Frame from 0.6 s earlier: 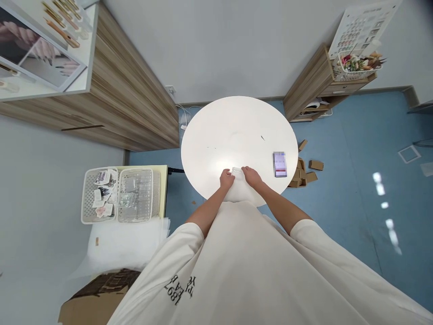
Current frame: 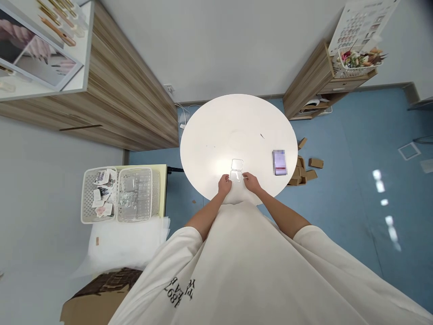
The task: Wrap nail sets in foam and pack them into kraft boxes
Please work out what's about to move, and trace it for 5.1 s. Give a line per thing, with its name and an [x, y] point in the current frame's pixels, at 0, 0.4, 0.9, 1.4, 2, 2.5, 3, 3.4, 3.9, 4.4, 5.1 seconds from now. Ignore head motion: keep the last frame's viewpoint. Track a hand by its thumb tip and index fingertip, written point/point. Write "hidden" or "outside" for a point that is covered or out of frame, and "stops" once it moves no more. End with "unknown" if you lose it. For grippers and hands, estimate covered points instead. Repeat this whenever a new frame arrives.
card of purple press-on nails: hidden hidden hidden hidden hidden hidden [87, 203] [73, 209] [97, 204] [176, 188] [230, 175]
left hand: [230, 183]/[229, 176] [234, 183]/[235, 176] [229, 182]/[229, 176] [208, 186]/[208, 180] [137, 213]/[137, 206] [101, 214]/[101, 208] [110, 200]/[108, 196] [92, 204]/[90, 199] [113, 195]/[108, 191] [178, 179]/[179, 175] [234, 178]/[230, 167]
right hand: [246, 179]/[242, 175] [246, 180]/[243, 174] [249, 177]/[244, 173] [225, 179]/[220, 176] [153, 205]/[149, 203] [121, 209]/[118, 207] [116, 204]/[113, 203] [114, 204]/[111, 204] [116, 202]/[119, 193] [182, 188]/[186, 179] [232, 174]/[234, 174]

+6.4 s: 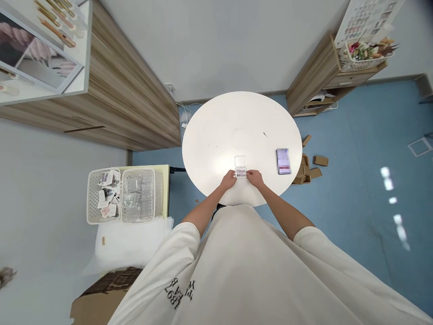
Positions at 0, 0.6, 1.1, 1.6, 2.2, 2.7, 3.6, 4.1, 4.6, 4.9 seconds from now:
clear plastic hinged nail case: [240, 168] [240, 167] [240, 168] [240, 169] [239, 171] [239, 170] [217, 173] stops
card of purple press-on nails: [241, 172] [241, 172] [241, 172] [241, 172] [240, 171] [240, 171] [225, 172] [217, 173] stops
left hand: [236, 180]/[235, 173] [234, 167]/[234, 161] [235, 166]/[234, 159] [233, 172]/[234, 163] [231, 179]/[235, 171] [234, 186]/[239, 178] [210, 190]/[215, 181] [209, 198]/[212, 183] [217, 217]/[218, 203] [213, 232]/[212, 219]
right hand: [248, 175]/[244, 175] [250, 165]/[249, 162] [248, 165]/[247, 159] [248, 172]/[247, 161] [248, 178]/[246, 170] [248, 186]/[243, 175] [223, 188]/[219, 177] [227, 194]/[226, 181] [233, 205]/[229, 195] [225, 219]/[219, 210]

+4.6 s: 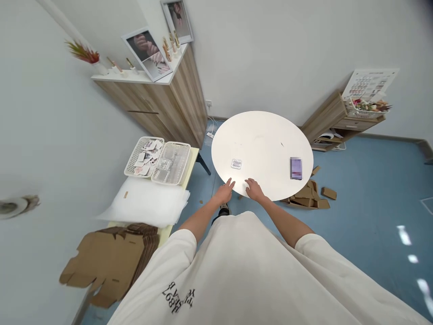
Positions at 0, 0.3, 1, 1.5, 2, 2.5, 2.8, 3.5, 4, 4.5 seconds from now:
foldable kraft mailer box: [101, 264] [101, 264] [101, 264] [111, 254] [104, 258] [93, 263] [88, 262] [180, 183] [246, 168] [260, 160]
left hand: [233, 193]/[236, 183] [228, 204]/[229, 193] [151, 248]/[148, 239] [126, 273]/[126, 271] [114, 286]/[121, 277] [94, 306]/[99, 286] [83, 310]/[81, 288] [184, 212]/[183, 198] [247, 186]/[248, 177] [253, 175]/[259, 171]
right hand: [248, 188]/[245, 181] [240, 198]/[235, 190] [165, 232]/[157, 230] [133, 261]/[135, 257] [124, 264]/[128, 262] [118, 270]/[107, 268] [106, 267]/[88, 268] [201, 200]/[191, 188] [262, 182]/[257, 171] [272, 176]/[269, 167]

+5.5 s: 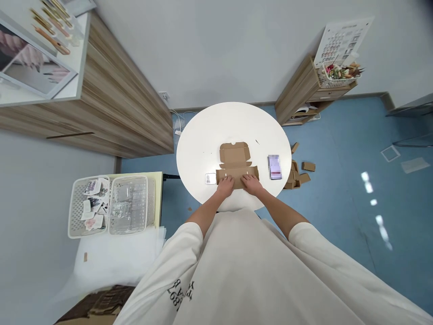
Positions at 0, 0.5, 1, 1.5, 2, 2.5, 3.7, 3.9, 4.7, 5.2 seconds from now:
left hand: [233, 189]/[235, 180] [237, 184]/[237, 177] [237, 184]/[240, 171] [237, 183]/[239, 174] [236, 184]/[237, 178] [220, 184]/[219, 173] [234, 185]/[231, 171] [232, 185]/[233, 176] [229, 184]/[230, 180] [229, 185]/[233, 171]
right hand: [245, 188]/[241, 180] [245, 182]/[242, 179] [249, 159]/[247, 159] [252, 162]/[251, 161] [243, 182]/[243, 167] [243, 182]/[243, 168] [243, 182]/[243, 167] [243, 182]/[243, 167] [243, 184]/[243, 167] [247, 181]/[246, 169]

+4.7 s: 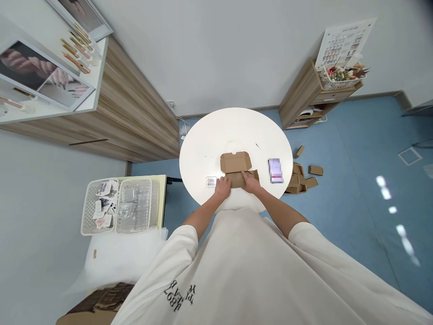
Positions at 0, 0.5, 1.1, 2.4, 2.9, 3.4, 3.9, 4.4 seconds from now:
clear plastic hinged nail case: [211, 181] [211, 181] [211, 181] [211, 181] [212, 181] [212, 181] [212, 182] [229, 178]
card of purple press-on nails: [211, 181] [211, 181] [211, 181] [211, 181] hidden hidden hidden [230, 178]
left hand: [228, 187]/[229, 183] [228, 188]/[233, 174] [230, 188]/[233, 173] [227, 187]/[232, 174] [215, 185]/[218, 178] [207, 187]/[212, 180] [207, 188]/[212, 181] [229, 185]/[228, 177]
right hand: [242, 187]/[242, 170] [246, 185]/[245, 172] [252, 181]/[250, 172] [242, 187]/[242, 174] stops

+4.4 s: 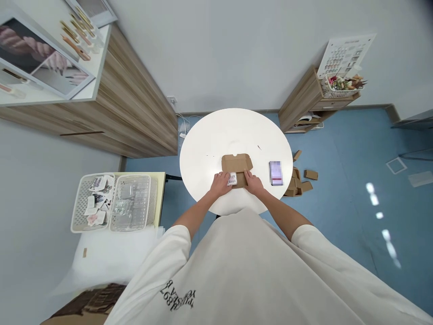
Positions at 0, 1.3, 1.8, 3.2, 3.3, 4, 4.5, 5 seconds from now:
left hand: [231, 185]/[231, 177] [226, 171]/[221, 165] [230, 172]/[228, 168] [225, 181]/[227, 176] [225, 182]/[227, 177] [229, 188]/[226, 177] [225, 175]/[224, 168] [224, 169]/[225, 166]
right hand: [245, 186]/[244, 170] [250, 176]/[255, 165] [249, 168]/[249, 165] [244, 181]/[244, 177] [244, 183]/[244, 179] [244, 185]/[244, 178] [247, 177]/[247, 168] [248, 173]/[246, 165]

